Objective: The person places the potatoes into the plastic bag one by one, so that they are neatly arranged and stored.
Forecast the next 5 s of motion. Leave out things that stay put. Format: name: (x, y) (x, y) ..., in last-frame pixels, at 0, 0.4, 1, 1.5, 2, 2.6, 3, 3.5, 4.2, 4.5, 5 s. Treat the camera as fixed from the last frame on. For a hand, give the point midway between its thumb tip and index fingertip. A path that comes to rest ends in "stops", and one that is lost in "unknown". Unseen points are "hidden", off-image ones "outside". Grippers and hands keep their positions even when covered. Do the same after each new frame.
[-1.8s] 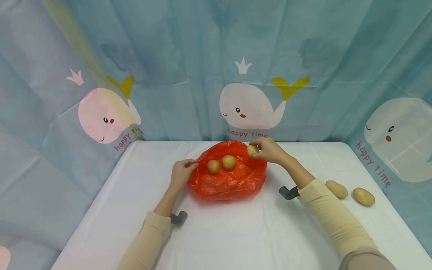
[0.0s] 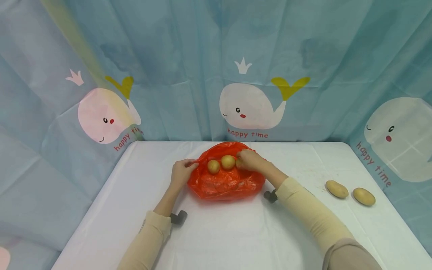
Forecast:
right hand: (235, 165) (234, 160) (252, 153) (274, 156) (299, 162) (319, 172) (324, 176) (329, 181) (331, 186) stops

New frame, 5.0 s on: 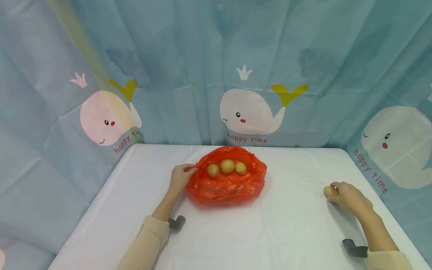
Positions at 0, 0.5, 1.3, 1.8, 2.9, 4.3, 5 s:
yellow potato: (332, 194) (332, 193) (330, 191) (315, 182) (284, 164) (238, 170) (218, 178)
right hand: (330, 193) (330, 194) (327, 190) (310, 182) (278, 165) (231, 170) (211, 181)

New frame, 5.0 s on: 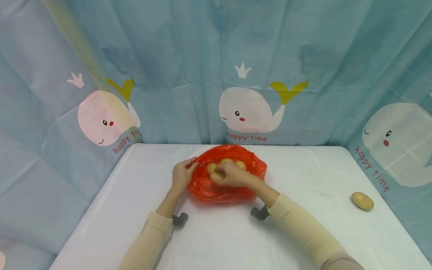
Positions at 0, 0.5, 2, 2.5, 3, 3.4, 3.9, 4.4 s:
yellow potato: (217, 178) (212, 182) stops
right hand: (210, 181) (205, 184) (210, 182) (221, 173) (232, 167) (248, 164) (266, 163) (287, 161)

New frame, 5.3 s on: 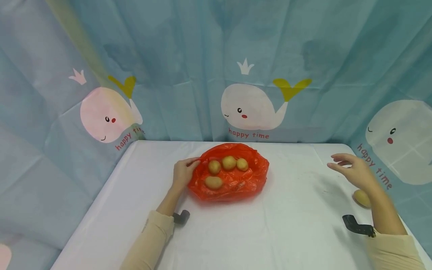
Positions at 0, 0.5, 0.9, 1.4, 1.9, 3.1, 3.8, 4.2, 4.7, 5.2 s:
yellow potato: (363, 199) (363, 199) (363, 199) (363, 198) (363, 198) (363, 197) (358, 189) (351, 180) (341, 172) (323, 163)
right hand: (328, 161) (345, 172) (355, 181) (360, 190) (360, 193) (361, 194) (356, 186) (349, 178) (336, 169) (317, 162)

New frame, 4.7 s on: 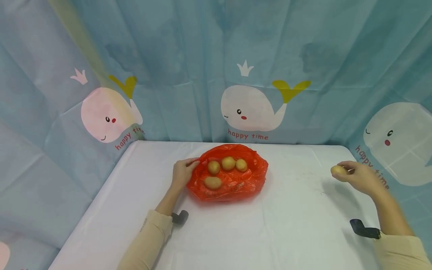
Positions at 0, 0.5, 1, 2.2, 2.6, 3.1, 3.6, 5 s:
yellow potato: (339, 173) (320, 163) (307, 158) (279, 152) (270, 153) (260, 156) (247, 161) (231, 178)
right hand: (334, 170) (315, 163) (300, 157) (273, 153) (263, 153) (252, 157) (239, 162) (222, 179)

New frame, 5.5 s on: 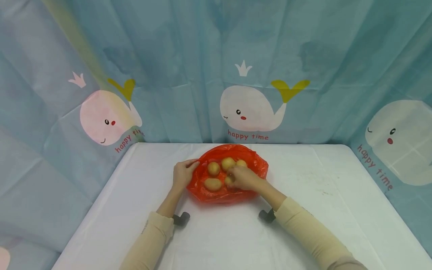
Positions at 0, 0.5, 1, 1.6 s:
right hand: (223, 182) (222, 182) (222, 177) (229, 172)

